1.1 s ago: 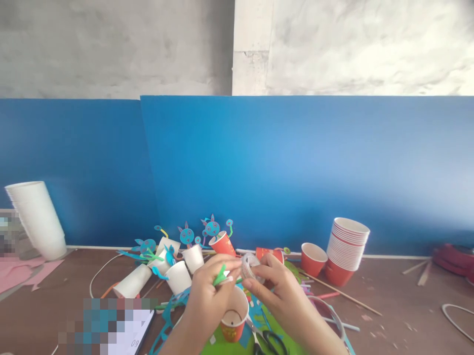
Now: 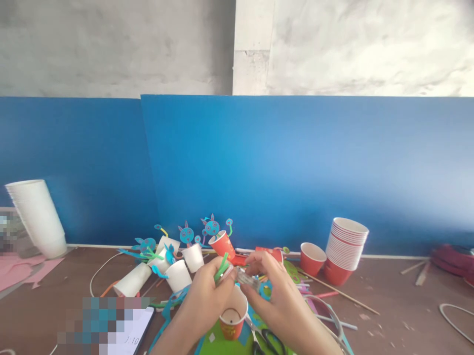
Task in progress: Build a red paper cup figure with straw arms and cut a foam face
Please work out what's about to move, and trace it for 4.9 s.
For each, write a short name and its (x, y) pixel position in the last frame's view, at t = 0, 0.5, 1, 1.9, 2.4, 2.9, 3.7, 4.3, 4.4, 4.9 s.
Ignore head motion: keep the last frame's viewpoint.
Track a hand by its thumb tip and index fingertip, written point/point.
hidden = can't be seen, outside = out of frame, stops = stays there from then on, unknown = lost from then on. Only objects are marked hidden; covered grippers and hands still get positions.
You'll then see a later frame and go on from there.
green and pink straw bundle: (221, 273) (225, 274) (222, 292) (239, 300) (234, 300) (238, 300) (237, 297) (237, 302) (237, 300) (233, 270)
clear tape roll: (247, 280) (246, 284) (252, 267) (256, 265) (258, 261) (253, 265) (251, 266) (253, 264) (253, 263) (252, 280)
left hand: (235, 268)/(234, 278) (237, 277)/(235, 282) (237, 273)/(238, 272) (258, 289)/(266, 303) (248, 270)/(251, 279) (256, 280)/(253, 293) (257, 282)/(256, 298) (254, 277)/(255, 287) (254, 275)/(255, 284) (244, 267)/(238, 281)
right hand: (248, 284)/(243, 265) (245, 290)/(238, 293) (252, 257)/(245, 260) (251, 262)/(251, 250) (253, 264)/(253, 250) (244, 272)/(244, 254) (243, 269)/(244, 253) (245, 268)/(247, 252) (244, 265)/(246, 250) (243, 266)/(247, 282)

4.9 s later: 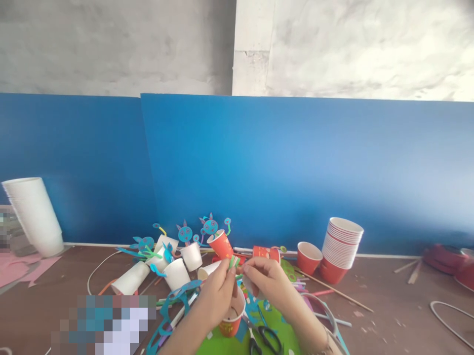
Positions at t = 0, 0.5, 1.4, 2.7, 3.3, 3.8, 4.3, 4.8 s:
green and pink straw bundle: (231, 268) (240, 278) (237, 268) (232, 265) (252, 296) (240, 279) (229, 264) (228, 262)
clear tape roll: (249, 278) (248, 282) (249, 276) (248, 274) (248, 276) (240, 269) (239, 274) (239, 274)
left hand: (242, 265)/(236, 279) (237, 280)/(243, 282) (237, 268)/(243, 273) (238, 264)/(235, 282) (256, 293)/(251, 322) (244, 275)/(242, 301) (235, 263)/(234, 273) (236, 256)/(233, 269)
right hand: (240, 265)/(244, 280) (237, 268)/(242, 282) (247, 270)/(244, 259) (240, 277)/(233, 266) (255, 256)/(242, 261) (240, 271)/(236, 249) (241, 279)/(240, 270) (243, 279)/(240, 273)

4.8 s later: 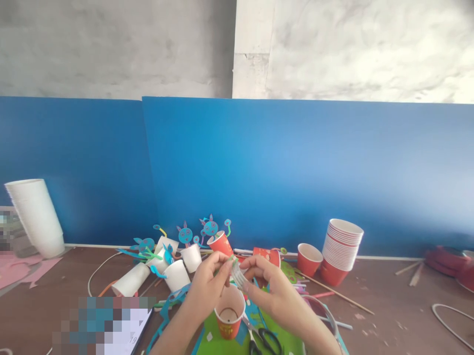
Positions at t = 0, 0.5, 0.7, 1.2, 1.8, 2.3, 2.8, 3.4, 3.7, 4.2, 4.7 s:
green and pink straw bundle: (228, 263) (233, 286) (234, 291) (230, 282) (226, 270) (222, 270) (220, 277) (230, 275) (241, 275) (251, 290) (262, 300)
clear tape roll: (238, 275) (238, 269) (241, 268) (237, 272) (240, 279) (237, 280) (238, 284) (237, 287) (240, 293) (251, 309) (263, 319)
black-handled scissors: (258, 337) (258, 337) (258, 337) (258, 337) (258, 337) (258, 337) (258, 336) (284, 297) (276, 297) (281, 304) (297, 314)
left hand: (236, 258)/(233, 270) (247, 285)/(234, 275) (250, 293)/(235, 276) (239, 272)/(237, 281) (237, 273)/(238, 270) (235, 265)/(234, 270) (230, 272)/(235, 270) (230, 275)/(239, 277) (236, 279)/(246, 282) (247, 288)/(258, 291) (259, 296)/(267, 299)
right hand: (243, 280)/(240, 275) (247, 273)/(236, 256) (252, 264)/(240, 251) (236, 278)/(234, 258) (241, 278)/(238, 276) (244, 280)/(238, 270) (270, 348)/(253, 319) (302, 316)/(280, 294) (294, 316)/(272, 294) (296, 319)/(273, 305) (316, 330)/(288, 315)

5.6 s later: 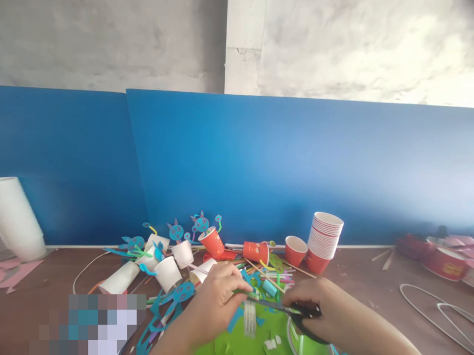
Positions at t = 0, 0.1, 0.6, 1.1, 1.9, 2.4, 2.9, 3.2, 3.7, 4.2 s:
green and pink straw bundle: (249, 295) (249, 294) (250, 292) (234, 268) (222, 319) (217, 328) (209, 316) (217, 325) (228, 327) (225, 317)
clear tape roll: (250, 318) (250, 318) outside stops
black-handled scissors: (289, 310) (289, 310) (288, 308) (281, 289) (261, 319) (261, 326) (262, 335) (263, 343) stops
red paper cup: (218, 306) (218, 306) (218, 306) (218, 306) hidden hidden (223, 335) (225, 340) stops
left hand: (243, 291)/(253, 296) (244, 289)/(254, 295) (245, 289)/(254, 294) (227, 270)/(237, 268) (234, 284)/(233, 278) (230, 284)/(228, 283) (221, 281)/(216, 270) (234, 297)/(230, 279) (244, 313)/(241, 315) (236, 300)/(238, 299)
right hand: (312, 323)/(293, 325) (311, 322)/(290, 322) (309, 322)/(285, 318) (289, 296)/(278, 287) (261, 312)/(256, 299) (229, 294)/(224, 305) (230, 331)/(218, 325) (245, 293)/(235, 297) (237, 287)/(242, 300) (228, 297)/(235, 306)

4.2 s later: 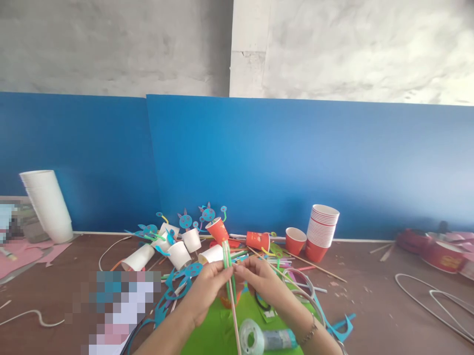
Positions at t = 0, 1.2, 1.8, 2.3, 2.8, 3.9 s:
green and pink straw bundle: (230, 283) (235, 284) (235, 269) (240, 278) (238, 281) (245, 280)
left hand: (240, 267)/(241, 271) (238, 263)/(238, 267) (236, 262)/(231, 264) (233, 269)/(237, 260) (228, 275)/(234, 271) (238, 277)/(240, 280)
right hand: (233, 268)/(239, 278) (233, 275)/(233, 283) (235, 269)/(233, 269) (237, 263)/(240, 271) (233, 273)/(239, 276) (244, 266)/(237, 274)

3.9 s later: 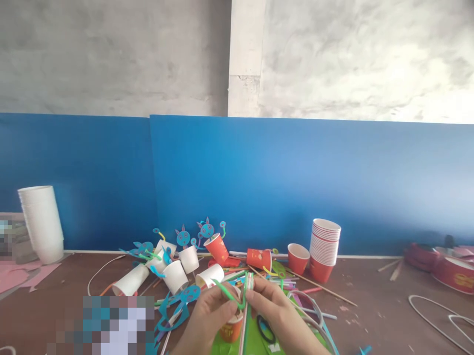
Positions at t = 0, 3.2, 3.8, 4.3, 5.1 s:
green and pink straw bundle: (245, 307) (239, 293) (253, 284) (276, 260) (264, 278)
red paper cup: (231, 325) (231, 325) (231, 325) (233, 306) (234, 297)
right hand: (244, 289)/(236, 299) (237, 289)/(242, 303) (263, 264)/(267, 278) (291, 255)/(288, 262) (270, 282)/(263, 285)

